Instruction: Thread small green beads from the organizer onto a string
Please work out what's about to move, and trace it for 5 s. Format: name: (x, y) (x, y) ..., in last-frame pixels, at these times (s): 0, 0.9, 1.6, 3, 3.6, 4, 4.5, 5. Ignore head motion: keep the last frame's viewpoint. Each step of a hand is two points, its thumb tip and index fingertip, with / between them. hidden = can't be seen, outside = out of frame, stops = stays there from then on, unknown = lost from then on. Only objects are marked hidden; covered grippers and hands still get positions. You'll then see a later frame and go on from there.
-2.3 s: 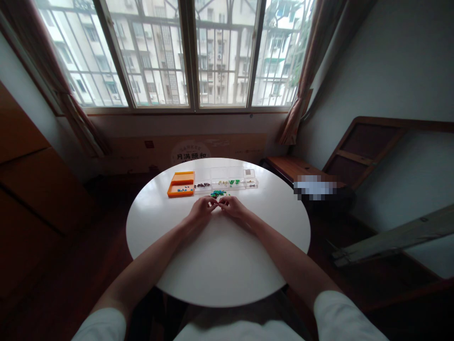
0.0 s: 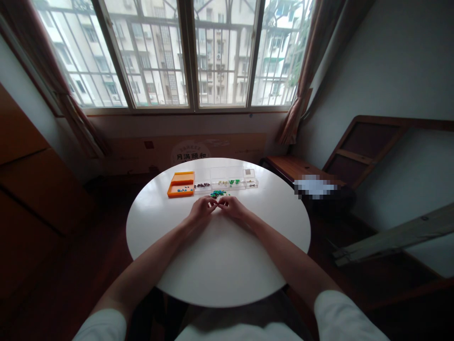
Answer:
thin beading string: (216, 204) (216, 204) (217, 204) (211, 200) (209, 199) (210, 200) stops
small bead: (219, 204) (219, 204) (219, 204) (219, 184) hidden hidden hidden hidden
left hand: (217, 205)/(218, 205) (217, 205)/(218, 204) (217, 205)/(218, 204) (212, 201)/(211, 204) (209, 202)/(209, 199) (209, 203)/(210, 201) (209, 205)/(210, 205) (211, 205)/(211, 205)
right hand: (219, 206)/(217, 207) (219, 206)/(217, 208) (219, 205)/(218, 206) (219, 183)/(217, 184) (219, 205)/(214, 200) (231, 200)/(231, 199) (232, 204)/(232, 202) (224, 206)/(220, 201)

